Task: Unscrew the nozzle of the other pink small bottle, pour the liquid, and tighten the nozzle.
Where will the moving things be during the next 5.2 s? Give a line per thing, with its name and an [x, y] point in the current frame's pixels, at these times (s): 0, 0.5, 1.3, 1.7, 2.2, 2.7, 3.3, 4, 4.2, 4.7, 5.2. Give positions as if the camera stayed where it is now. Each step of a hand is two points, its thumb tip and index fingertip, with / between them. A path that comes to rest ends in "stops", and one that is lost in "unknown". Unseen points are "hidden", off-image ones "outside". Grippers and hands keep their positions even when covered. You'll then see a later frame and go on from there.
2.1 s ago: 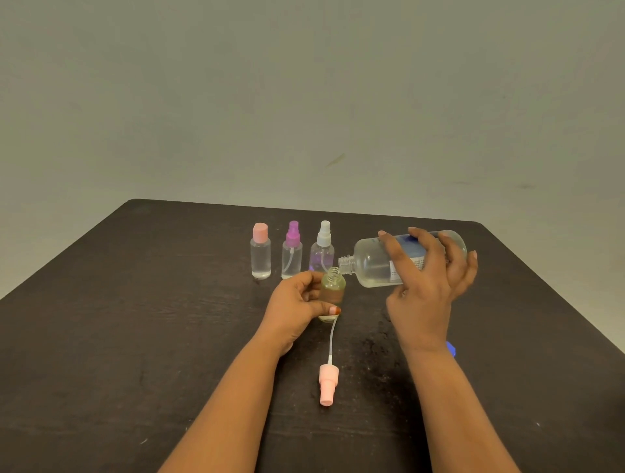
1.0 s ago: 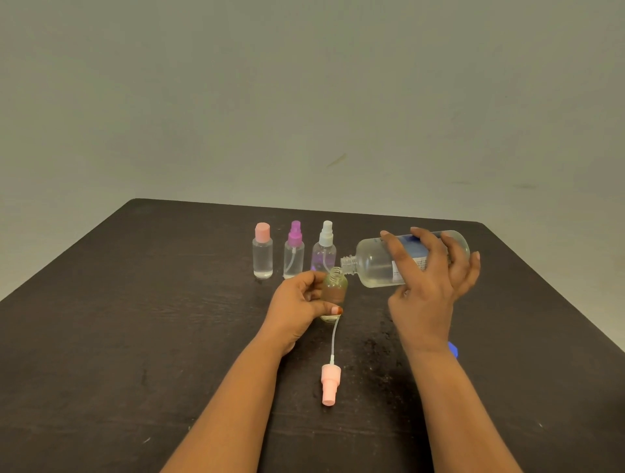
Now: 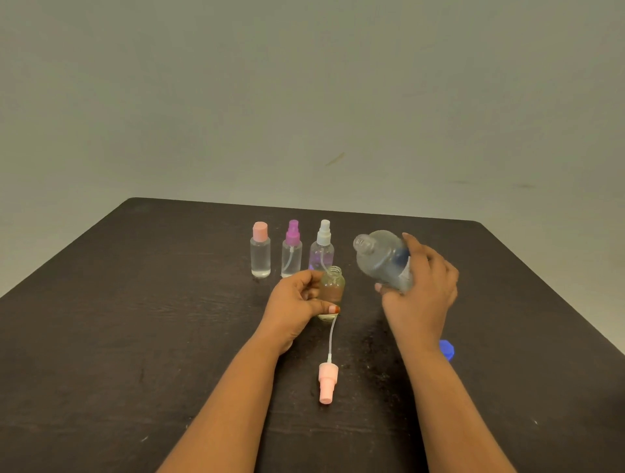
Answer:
large clear bottle with blue label: [393, 262] [411, 276] [414, 282] stops
pink spray nozzle with tube: [327, 380] [327, 380] [327, 380] [327, 380] [327, 380] [355, 257] [347, 228] [334, 259] stops
right hand: [379, 286]/[404, 238] [381, 276]/[427, 257] [382, 284]/[467, 256] [323, 342]/[323, 313] [339, 378]/[308, 361] [353, 273]/[352, 248] [344, 245]/[344, 222] [333, 270]/[334, 249] [331, 274]/[331, 253] [328, 275]/[332, 256] [327, 272]/[333, 249]

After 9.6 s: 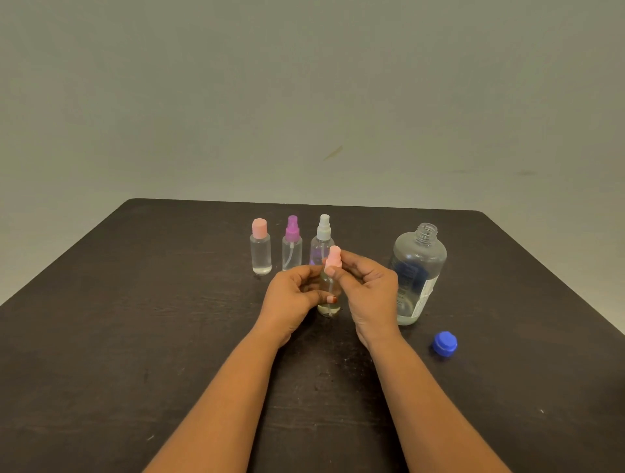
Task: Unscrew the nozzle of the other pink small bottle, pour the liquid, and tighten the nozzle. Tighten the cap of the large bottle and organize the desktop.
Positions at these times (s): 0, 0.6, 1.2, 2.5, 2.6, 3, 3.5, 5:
large clear bottle with blue label: [416, 276] [416, 276] [416, 276] [416, 276] [416, 276] [416, 276] [418, 246] [382, 316]
small yellowish clear bottle: [329, 292] [328, 295] [331, 294] [226, 254] stops
pink spray nozzle with tube: [333, 259] [335, 259] [334, 262] [223, 225] stops
left hand: [330, 298]/[334, 271] [328, 293]/[332, 270] [325, 297]/[321, 274] [218, 261]/[205, 241] [212, 261]/[196, 241] [237, 243]/[240, 235] [381, 239]/[373, 221] [432, 250]/[436, 228]
right hand: [326, 269]/[333, 244] [330, 254]/[335, 249] [341, 293]/[343, 280] [239, 271]/[231, 266] [242, 275]/[232, 269] [287, 274]/[277, 268] [396, 263]/[400, 230] [411, 279]/[415, 246]

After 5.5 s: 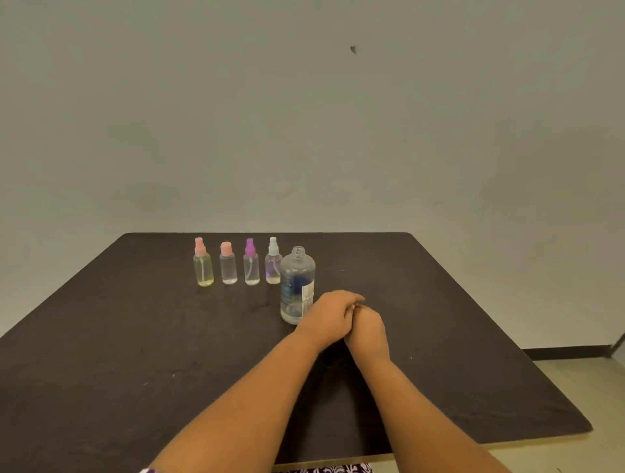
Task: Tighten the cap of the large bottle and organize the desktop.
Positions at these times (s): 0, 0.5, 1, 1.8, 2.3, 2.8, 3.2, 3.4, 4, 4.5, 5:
left hand: [349, 303]/[363, 295] [337, 269]/[354, 253] [283, 246]/[294, 221] [304, 267]/[301, 254] [303, 270]/[303, 263] [312, 267]/[304, 252] [314, 267]/[304, 252] [313, 267]/[304, 251] [313, 266]/[303, 250] [310, 268]/[303, 253] [304, 274]/[302, 252]
right hand: [347, 316]/[344, 313] [348, 273]/[337, 283] [296, 241]/[287, 230] [295, 247]/[286, 247] [288, 253]/[287, 249] [293, 248]/[295, 244] [289, 248]/[304, 253] [296, 249]/[297, 244] [296, 251]/[290, 234] [291, 249]/[294, 234] [295, 244]/[294, 238]

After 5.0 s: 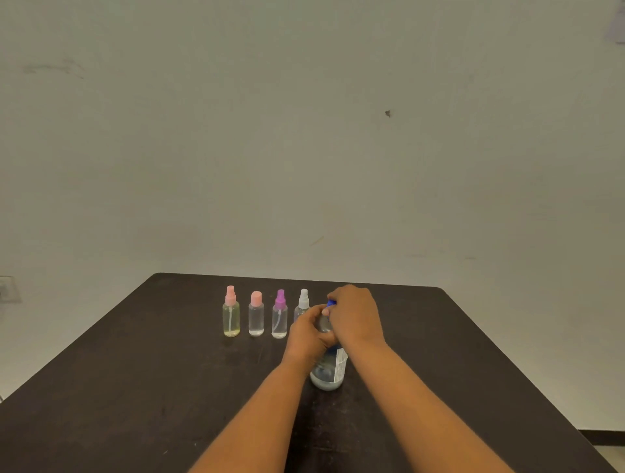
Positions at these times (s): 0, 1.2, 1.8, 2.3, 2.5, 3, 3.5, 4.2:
large clear bottle with blue label: [330, 353] [330, 353] [330, 349] [337, 337] [347, 319] [354, 316] stops
blue bottle cap: [332, 304] hidden [334, 306] [341, 297] [351, 280] [357, 281] stops
left hand: [339, 334]/[337, 310] [351, 329]/[340, 316] [340, 355]/[316, 319] [338, 351]/[335, 335] [344, 331]/[342, 322] [351, 327]/[348, 317] [351, 331]/[349, 313] [337, 344]/[324, 324]
right hand: [332, 302]/[330, 295] [320, 300]/[330, 301] [342, 310]/[348, 312] [349, 347]/[341, 340] [358, 329]/[354, 331] [365, 322]/[359, 324] [367, 327]/[365, 313] [355, 339]/[365, 324]

